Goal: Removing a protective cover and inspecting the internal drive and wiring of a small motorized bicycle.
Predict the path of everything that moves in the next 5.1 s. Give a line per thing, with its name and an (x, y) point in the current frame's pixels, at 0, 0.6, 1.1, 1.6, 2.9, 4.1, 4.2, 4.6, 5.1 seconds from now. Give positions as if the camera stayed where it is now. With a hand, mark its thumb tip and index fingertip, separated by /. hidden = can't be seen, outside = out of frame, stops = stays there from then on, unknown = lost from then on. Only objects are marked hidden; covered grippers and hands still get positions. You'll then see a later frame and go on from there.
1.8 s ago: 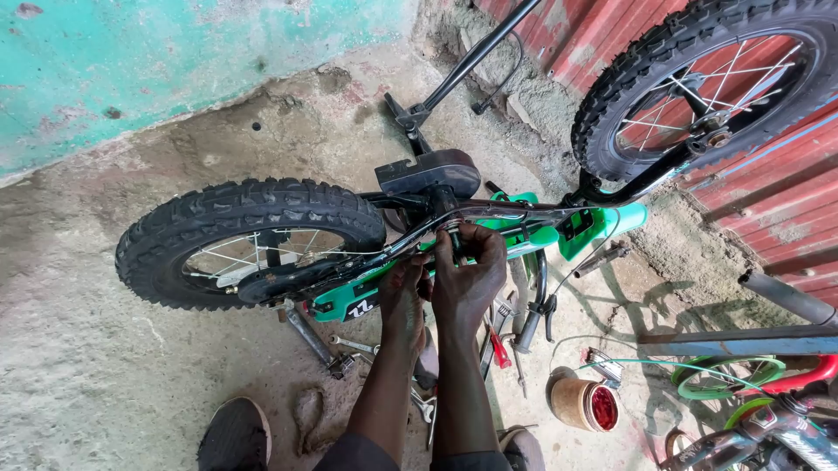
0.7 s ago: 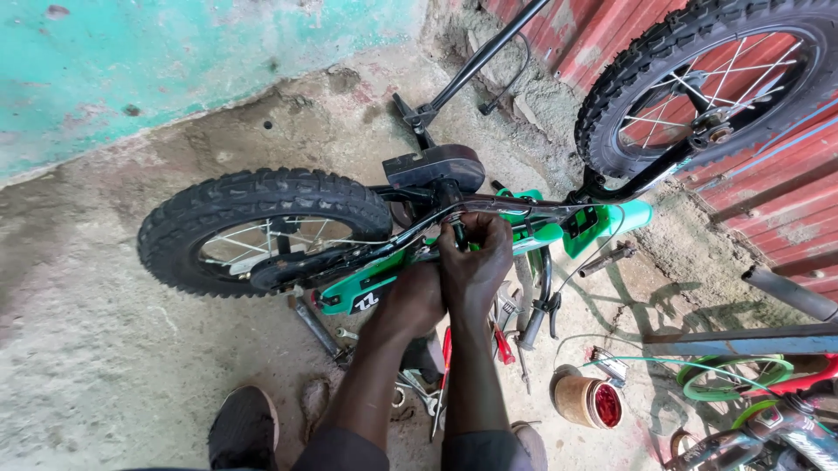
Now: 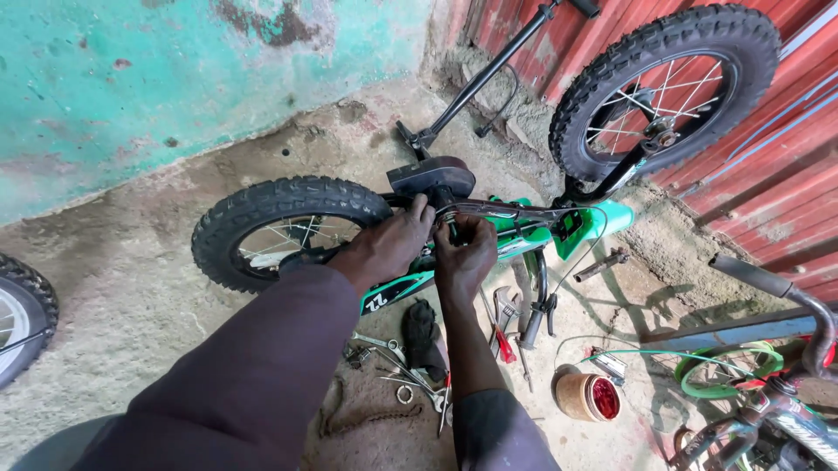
left hand: (399, 242)/(419, 214) (403, 244)/(418, 211) (404, 245)/(421, 211) (405, 246)/(421, 216) (397, 240)/(408, 224) (411, 255)/(405, 225) stops

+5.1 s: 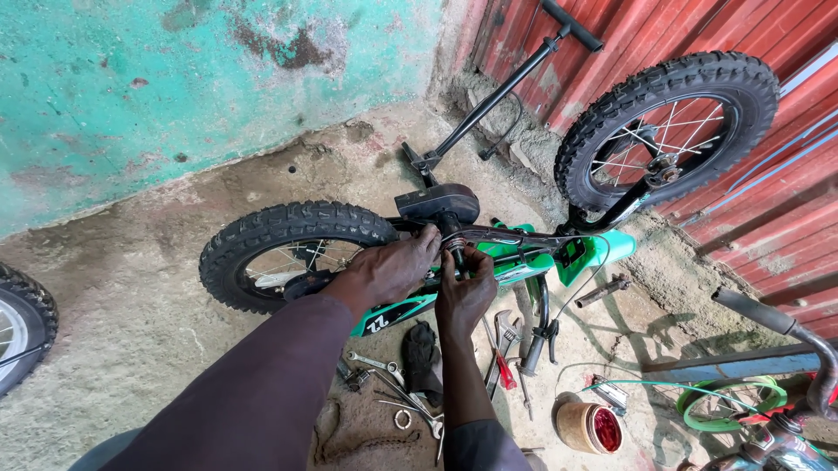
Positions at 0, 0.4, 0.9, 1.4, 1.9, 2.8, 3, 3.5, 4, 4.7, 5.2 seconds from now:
left hand: (415, 279)/(414, 248) (416, 284)/(417, 249) (417, 277)/(413, 249) (421, 281)/(425, 243) (418, 286)/(421, 249) (419, 280)/(416, 247) (414, 281)/(414, 247) (419, 278)/(428, 239) (411, 272)/(408, 248) (419, 284)/(430, 239) (414, 280)/(427, 237)

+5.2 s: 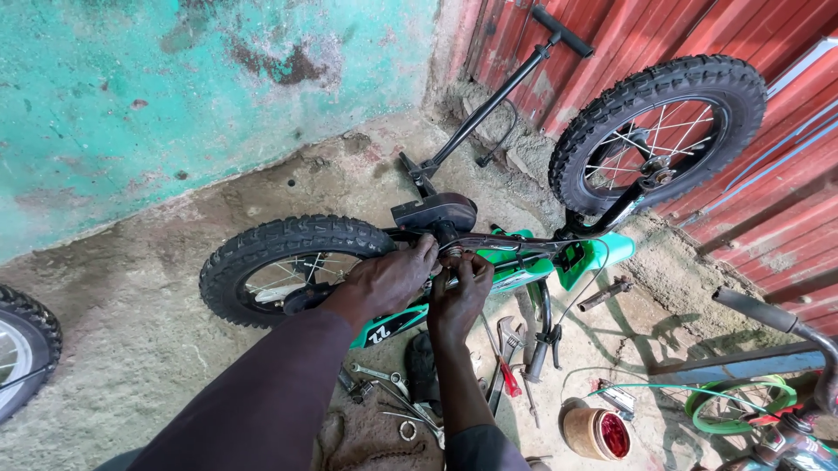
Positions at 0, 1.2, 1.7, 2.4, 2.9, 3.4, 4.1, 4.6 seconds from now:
right hand: (444, 270)/(444, 265) (445, 257)/(460, 258) (442, 260)/(460, 258) (446, 256)/(462, 260) (436, 264)/(446, 260) (443, 258)/(458, 259) (448, 256)/(462, 262) (436, 262)/(444, 261)

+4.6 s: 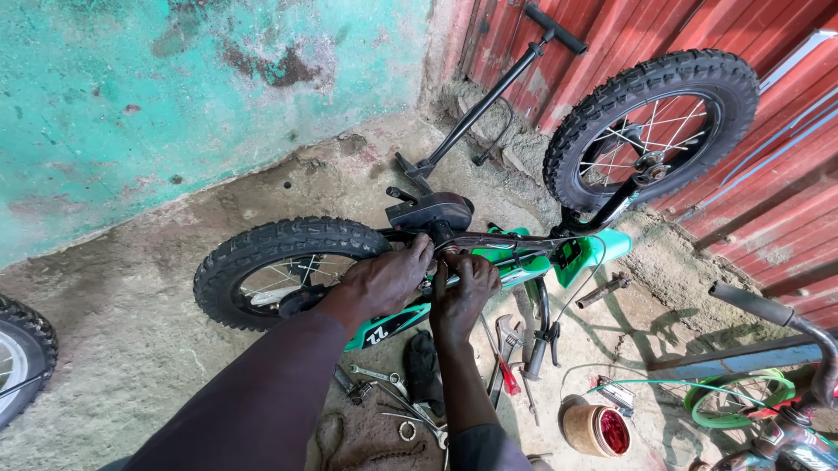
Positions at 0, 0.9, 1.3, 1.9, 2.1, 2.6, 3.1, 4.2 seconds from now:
dark cloth rag: (420, 365) (420, 365) (420, 365) (420, 365) (420, 365) (420, 365) (413, 376) (433, 334)
left hand: (413, 291)/(423, 243) (414, 293)/(423, 245) (414, 276)/(428, 241) (411, 265)/(431, 237) (411, 259)/(428, 238) (402, 251)/(419, 224) (428, 363)/(415, 357) (434, 319)/(428, 313)
right hand: (435, 261)/(442, 260) (436, 258)/(454, 255) (464, 268)/(459, 274) (469, 264)/(454, 283) (469, 262)/(449, 281) (448, 337)/(456, 334) (422, 355)/(423, 362) (478, 340)/(476, 346)

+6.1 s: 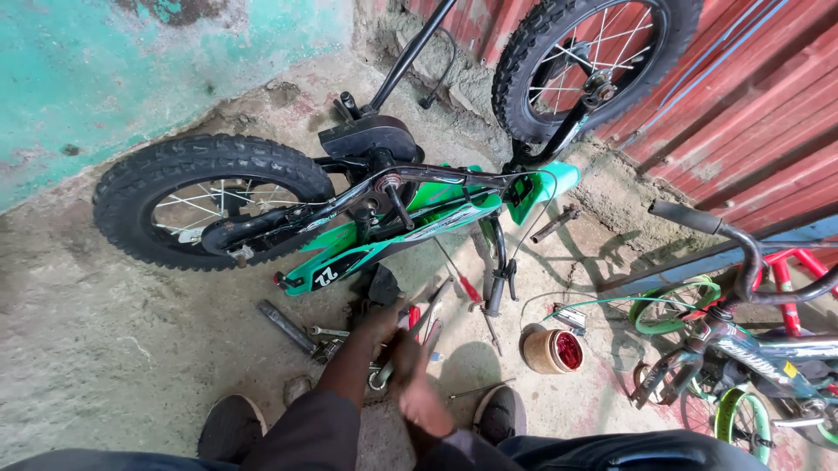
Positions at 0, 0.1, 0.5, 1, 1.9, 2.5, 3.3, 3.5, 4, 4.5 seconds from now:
large adjustable wrench: (412, 334) (407, 328) (394, 373) (440, 202) (413, 181) (430, 185) (453, 175) (460, 166) (477, 187) (444, 193)
black bicycle crank arm: (399, 207) (399, 207) (399, 207) (386, 196) (375, 204) (366, 205) (354, 187) (354, 183) (369, 199) (390, 197)
left hand: (400, 295)/(401, 322) (406, 294)/(407, 316) (410, 307)/(399, 321) (392, 206)/(405, 213) (379, 202)/(392, 224) (363, 206)/(366, 219) (373, 192)/(368, 192) (381, 191)/(370, 188) (353, 210)/(366, 213) (381, 213)/(397, 216)
right hand: (418, 365)/(407, 388) (385, 358)/(375, 363) (421, 325)/(405, 330) (454, 195)/(452, 219) (407, 205)/(427, 208) (421, 201)/(439, 208) (423, 198)/(449, 196) (416, 199)/(445, 194) (444, 203)/(461, 197) (416, 203)/(434, 213)

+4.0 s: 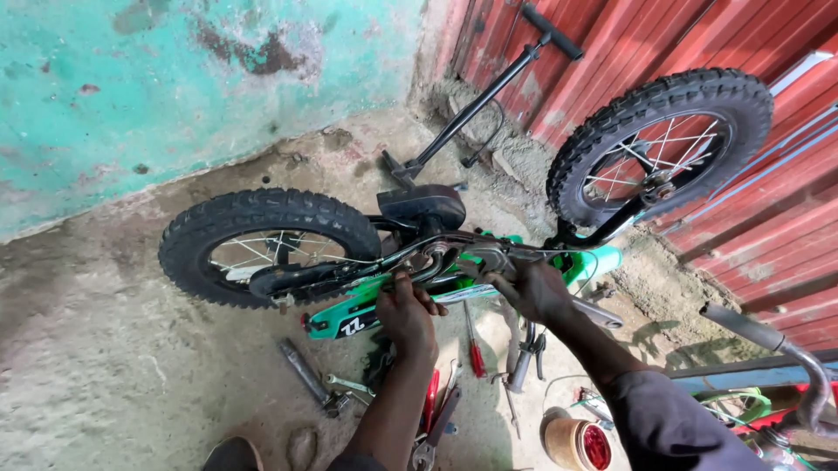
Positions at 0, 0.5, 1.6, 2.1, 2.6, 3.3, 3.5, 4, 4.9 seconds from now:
large adjustable wrench: (540, 287) (505, 289) (515, 276) (538, 260) (527, 340) (468, 424) stops
dark cloth rag: (381, 361) (381, 361) (381, 361) (381, 361) (381, 361) (381, 361) (381, 361) (381, 361) (488, 271)
black bicycle crank arm: (419, 271) (436, 268) (423, 271) (422, 272) (453, 269) (420, 278) stops
left hand: (399, 276)/(411, 281) (425, 280)/(438, 284) (435, 271)/(433, 283) (437, 271)/(430, 274) (464, 265)/(492, 271) (414, 290)/(398, 269) (417, 322)/(406, 296) (359, 360)/(362, 364) (397, 281)/(419, 294)
right hand: (491, 282)/(508, 277) (463, 278)/(479, 290) (467, 273)/(485, 276) (477, 269)/(498, 258) (535, 290)/(516, 324) (464, 390)/(477, 388) (460, 378)/(475, 373) (417, 400)/(419, 388) (504, 269)/(481, 267)

